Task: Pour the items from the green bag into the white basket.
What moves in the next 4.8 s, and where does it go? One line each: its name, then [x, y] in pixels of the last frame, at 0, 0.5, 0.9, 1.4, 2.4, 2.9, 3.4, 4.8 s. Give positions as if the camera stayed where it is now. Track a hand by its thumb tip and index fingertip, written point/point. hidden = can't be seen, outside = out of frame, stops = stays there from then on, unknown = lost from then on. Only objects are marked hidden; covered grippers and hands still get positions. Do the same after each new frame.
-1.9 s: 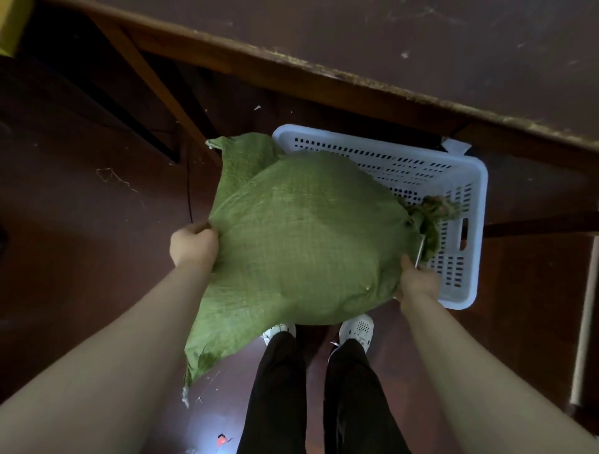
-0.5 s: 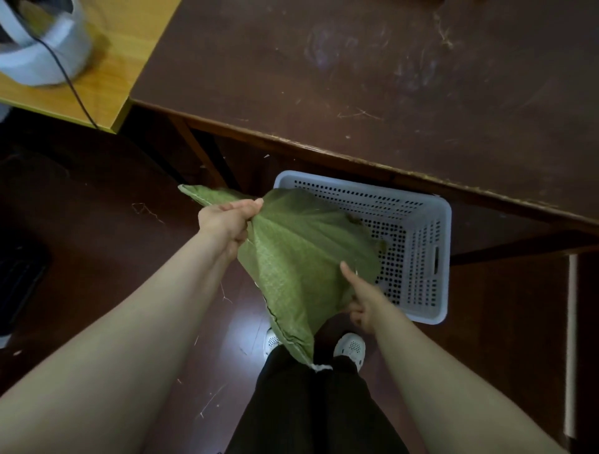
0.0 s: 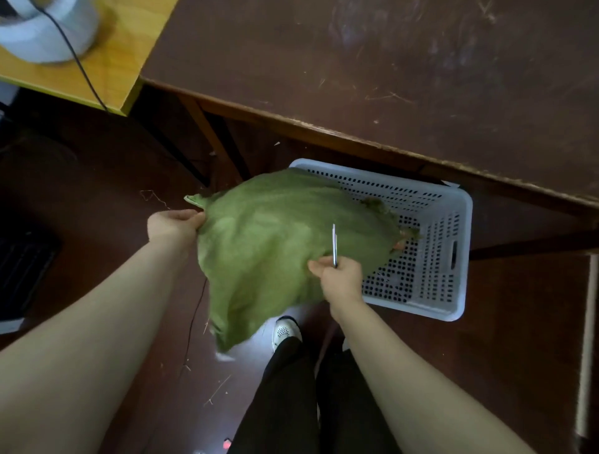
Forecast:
green woven sack: [281, 242] [270, 217] [272, 219] [274, 223] [275, 242] [271, 234] [277, 237] [277, 240]
slim metal utility knife: [335, 247] [293, 214] [342, 220] [359, 204] [358, 178] [339, 174] [352, 182] [343, 205]
left hand: [210, 212]/[201, 214] [251, 237]/[253, 222] [227, 226]/[225, 228] [232, 224]/[226, 231] [181, 222]/[192, 214] [178, 221]/[188, 212] [207, 219]/[217, 201] [216, 256]/[209, 261]
right hand: [308, 265]/[316, 264] [269, 234]/[275, 232] [343, 240]/[345, 211] [354, 214]/[354, 215] [339, 200]/[343, 200] [326, 194]/[327, 194] [345, 202]/[346, 203] [327, 216]/[327, 216]

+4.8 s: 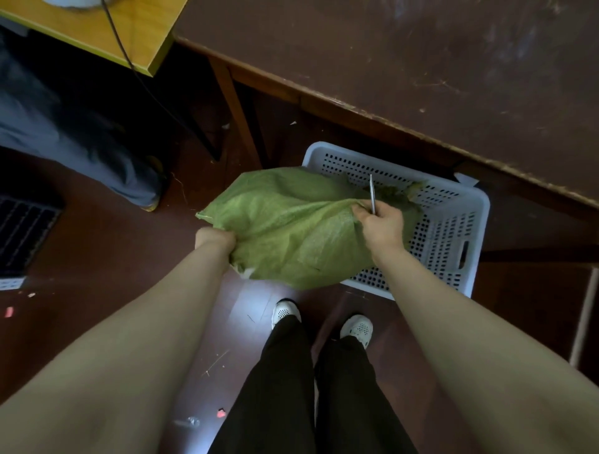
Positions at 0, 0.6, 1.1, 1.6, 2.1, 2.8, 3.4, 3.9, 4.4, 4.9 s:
green woven sack: [299, 225] [342, 214] [348, 212] [348, 204] [311, 216] [283, 252] [287, 245] [303, 227] [301, 228] [295, 240]
slim metal utility knife: [373, 196] [433, 170] [436, 166] [445, 165] [378, 214] [316, 183] [325, 163] [364, 151] [356, 161] [346, 197]
left hand: [236, 235]/[227, 238] [299, 166]/[304, 158] [301, 144]/[296, 152] [297, 124]/[293, 127] [250, 175]/[257, 178] [239, 263]/[238, 263] [260, 255]/[241, 226] [290, 213]/[268, 209] [267, 199]/[265, 186] [279, 185]/[235, 207]
right hand: [355, 204]/[354, 205] [423, 188]/[413, 188] [430, 191]/[416, 189] [433, 187]/[424, 188] [381, 244]/[380, 247] [305, 187]/[314, 193] [320, 173]/[317, 179] [352, 163]/[349, 177] [346, 169]/[346, 184] [326, 218]/[322, 214]

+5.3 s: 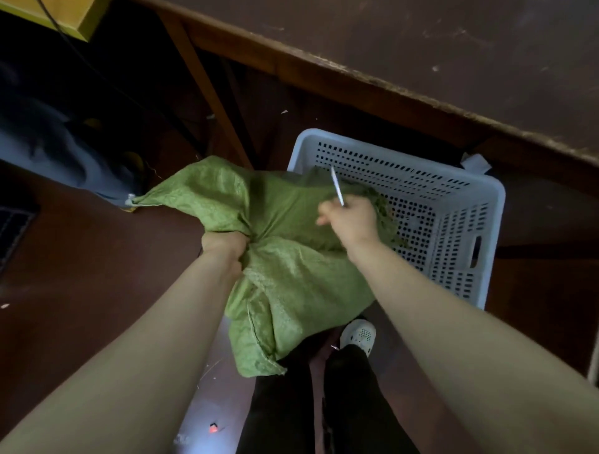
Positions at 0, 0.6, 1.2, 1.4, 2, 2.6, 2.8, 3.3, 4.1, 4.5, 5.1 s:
green woven sack: [285, 253] [279, 258] [283, 193] [283, 186] [277, 217] [289, 224] [284, 231] [280, 234] [282, 189] [280, 220] [275, 225]
slim metal utility knife: [337, 187] [316, 195] [385, 137] [381, 134] [338, 205] [336, 211] [348, 177] [314, 189] [343, 130] [343, 169] [324, 175]
left hand: [254, 240]/[240, 238] [248, 253]/[240, 245] [247, 207]/[243, 190] [240, 197]/[241, 185] [303, 183]/[248, 208] [275, 214]/[267, 213] [263, 229]/[259, 223] [268, 239]/[263, 235] [277, 215]/[264, 214] [255, 181]/[258, 208] [279, 228]/[269, 209]
right hand: [323, 206]/[319, 209] [323, 200]/[327, 206] [371, 146]/[363, 151] [367, 146]/[359, 152] [333, 234]/[327, 231] [315, 237]/[320, 243] [336, 188]/[333, 195] [329, 199]/[327, 205] [339, 142]/[335, 158] [331, 178]/[330, 193] [327, 186]/[320, 161]

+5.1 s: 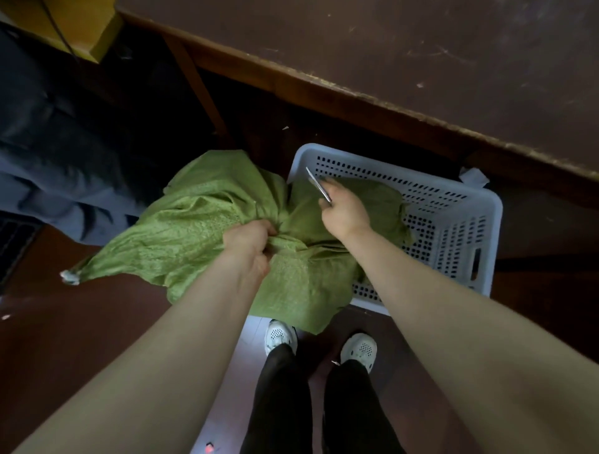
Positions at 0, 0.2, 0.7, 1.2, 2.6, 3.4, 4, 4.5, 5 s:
green woven sack: [271, 234] [263, 235] [266, 221] [268, 208] [279, 210] [293, 232] [258, 216] [270, 244] [263, 249]
slim metal utility knife: [319, 186] [313, 180] [327, 153] [325, 120] [337, 149] [344, 180] [310, 187] [275, 232] [299, 219]
left hand: [275, 237]/[266, 219] [278, 243]/[271, 224] [264, 220]/[255, 217] [279, 192]/[281, 190] [324, 203]/[325, 200] [259, 234]/[257, 233] [178, 202]/[172, 203] [256, 232]/[247, 232] [218, 256]/[212, 250]
right hand: [322, 197]/[315, 173] [298, 185]/[318, 197] [314, 165]/[309, 178] [306, 131]/[303, 152] [312, 154]/[332, 180] [339, 205]/[337, 207] [292, 194]/[299, 200] [248, 259]/[249, 256] [315, 230]/[336, 247]

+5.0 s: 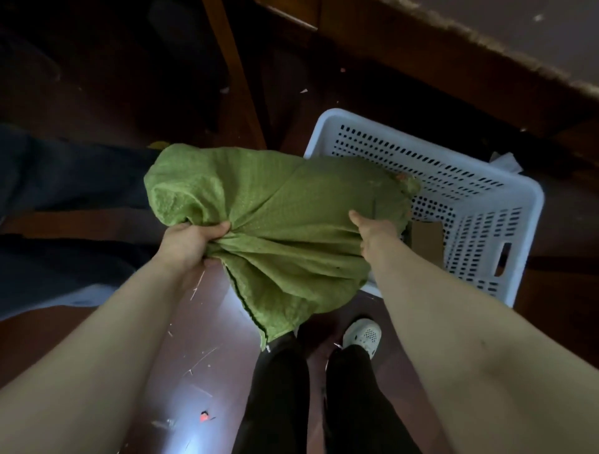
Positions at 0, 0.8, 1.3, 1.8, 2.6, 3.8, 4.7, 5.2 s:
green woven sack: [281, 225] [293, 209] [302, 220] [325, 215] [350, 212] [373, 218] [400, 243] [398, 238]
slim metal utility knife: [334, 194] [381, 173] [359, 144] [400, 188] [440, 181] [477, 207] [498, 249] [468, 235]
left hand: [232, 230]/[225, 223] [202, 164]/[196, 167] [292, 201]/[242, 137] [297, 203]/[320, 199] [360, 206]/[332, 176] [378, 192]/[360, 201] [462, 214]/[457, 216] [442, 192]/[438, 195]
right hand: [340, 208]/[359, 229] [365, 188]/[368, 195] [334, 180]/[339, 181] [390, 210]/[392, 178] [393, 200]/[414, 202] [456, 209]/[457, 204] [453, 247]/[460, 231] [448, 234]/[444, 242]

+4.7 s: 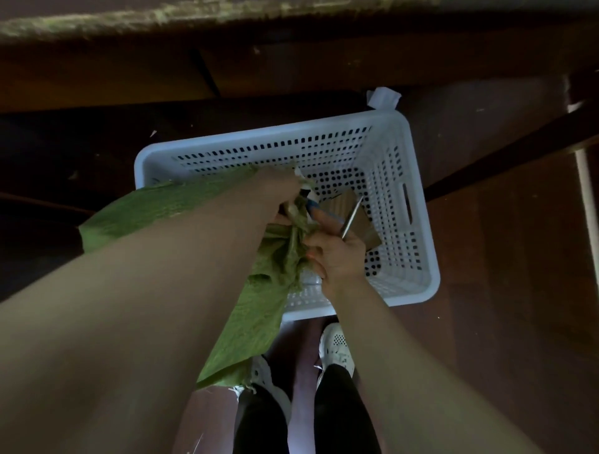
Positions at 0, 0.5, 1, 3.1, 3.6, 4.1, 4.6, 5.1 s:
green woven sack: [243, 271] [245, 264] [238, 262] [166, 293] [95, 314] [41, 309] [2, 292] [51, 299]
slim metal utility knife: [352, 218] [317, 219] [331, 221] [227, 252] [192, 233] [181, 208] [179, 173] [208, 198]
left hand: [296, 200]/[298, 202] [271, 185]/[272, 188] [278, 170]/[276, 173] unknown
right hand: [304, 243]/[306, 218] [293, 231]/[298, 239] [300, 234]/[300, 242] [222, 277]/[224, 272] [194, 244]/[200, 262] [175, 226]/[181, 237] [175, 195]/[169, 209] [193, 251]/[186, 251]

